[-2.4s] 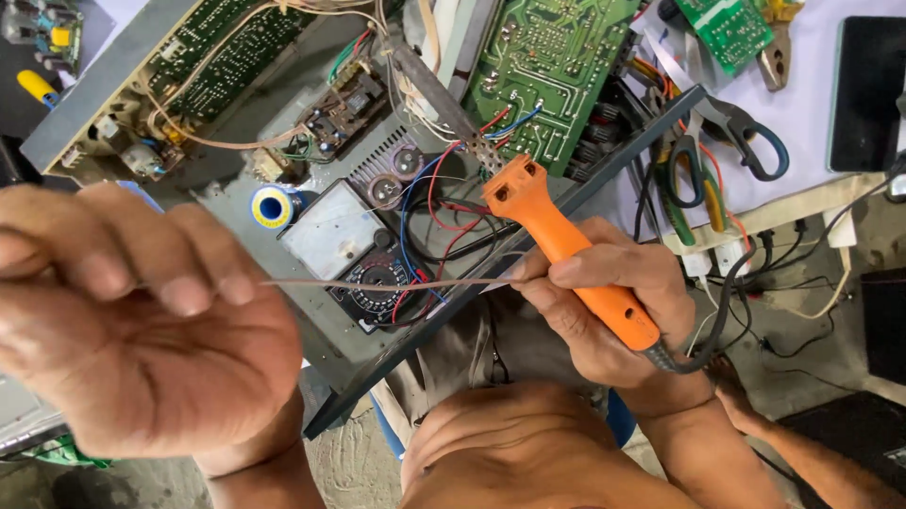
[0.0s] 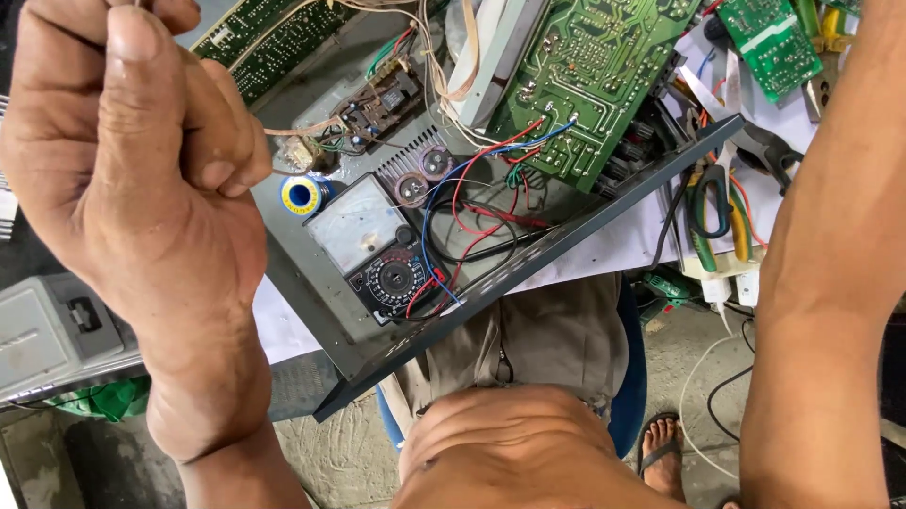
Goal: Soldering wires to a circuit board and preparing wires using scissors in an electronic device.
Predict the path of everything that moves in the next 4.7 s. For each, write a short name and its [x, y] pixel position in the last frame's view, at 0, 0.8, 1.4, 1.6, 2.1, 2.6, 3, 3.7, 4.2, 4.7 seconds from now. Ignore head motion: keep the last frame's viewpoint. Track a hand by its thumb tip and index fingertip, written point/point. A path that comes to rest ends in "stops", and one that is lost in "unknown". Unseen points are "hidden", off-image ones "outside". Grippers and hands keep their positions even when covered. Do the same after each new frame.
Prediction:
scissors with black and blue handles: [726, 146] [717, 155] [782, 235] [760, 283] [656, 292] [654, 289] [654, 289] [649, 292] [639, 295] [745, 277]
thin brown wire: [294, 175] [430, 131] [476, 166] [413, 189] [475, 224] [477, 225] [486, 222] [490, 221] [485, 211] [480, 211]
left hand: [126, 34]/[166, 42] [423, 140]/[423, 136] [466, 173]/[469, 160] [523, 197]/[528, 190] [617, 237]/[617, 237] [623, 241]/[619, 242] [634, 254]/[635, 260] [638, 256]/[631, 263] [641, 297]/[625, 261] [623, 270]/[590, 269]

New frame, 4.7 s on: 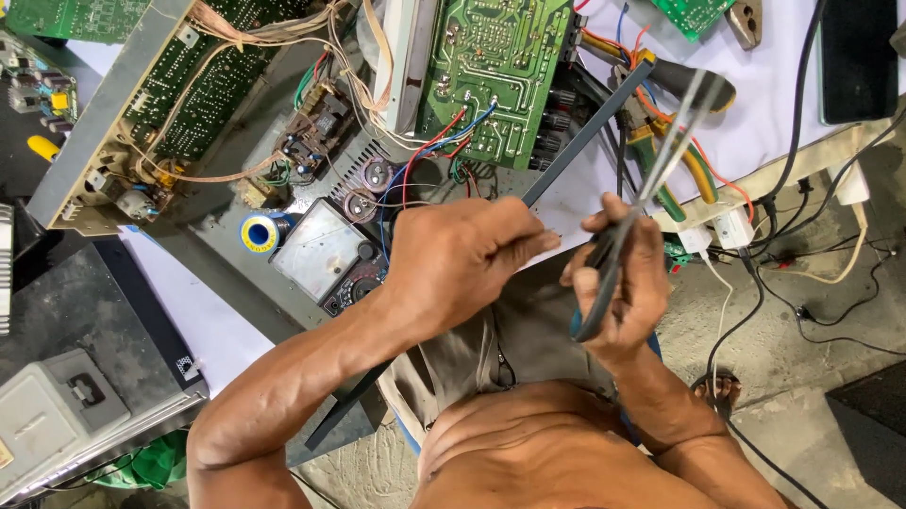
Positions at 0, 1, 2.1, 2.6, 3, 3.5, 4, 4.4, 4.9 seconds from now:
orange soldering iron: hidden hidden hidden hidden hidden [574, 210] [555, 237] stops
scissors with black and blue handles: [634, 212] [540, 251] [671, 48] [664, 22] stops
thin brown wire: [394, 206] [374, 207] [386, 203] [328, 196] [328, 220] [282, 197] [275, 198] stops
left hand: [546, 234]/[516, 240] [514, 220]/[523, 211] [376, 220]/[377, 209] [430, 208]/[425, 206] [435, 212]/[434, 206] [381, 209]/[383, 202] [370, 208]/[372, 200] stops
right hand: [588, 270]/[608, 211] [515, 301]/[550, 226] [667, 82]/[689, 28] unknown

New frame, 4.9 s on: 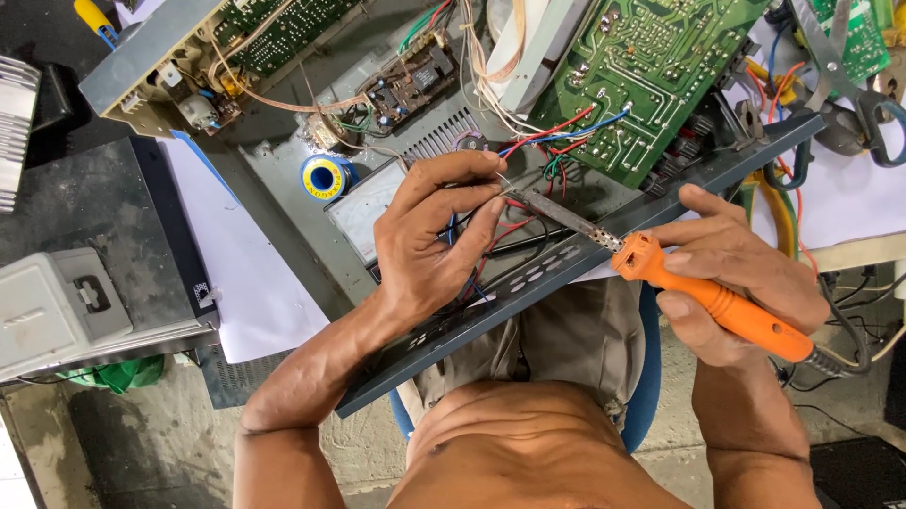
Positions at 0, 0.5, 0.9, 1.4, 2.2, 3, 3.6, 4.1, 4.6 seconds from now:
orange soldering iron: [674, 276] [673, 277] [675, 278] [673, 277] [675, 278] [673, 278] [673, 278] [674, 280] [718, 260]
right hand: [670, 293]/[670, 265] [669, 294]/[669, 267] [673, 294]/[671, 265] [670, 295]/[670, 268] [675, 297]/[672, 269] [670, 297]/[672, 268] [672, 298]/[674, 267] [675, 297]/[673, 268] [721, 279]/[725, 244]

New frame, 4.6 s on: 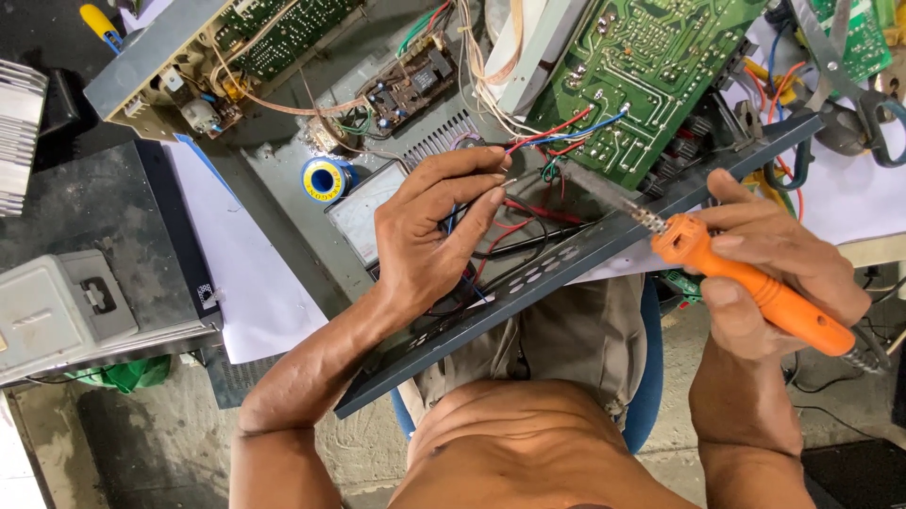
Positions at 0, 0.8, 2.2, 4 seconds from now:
orange soldering iron: [715, 262] [790, 153] [769, 155] hidden
thin brown wire: [396, 158] [435, 129] stops
left hand: [498, 191]/[505, 183] [578, 99]/[570, 91] [571, 99]/[559, 106] [577, 98]/[561, 106]
right hand: [718, 280]/[723, 245] [751, 146]/[785, 113] [726, 159]/[759, 118] unknown

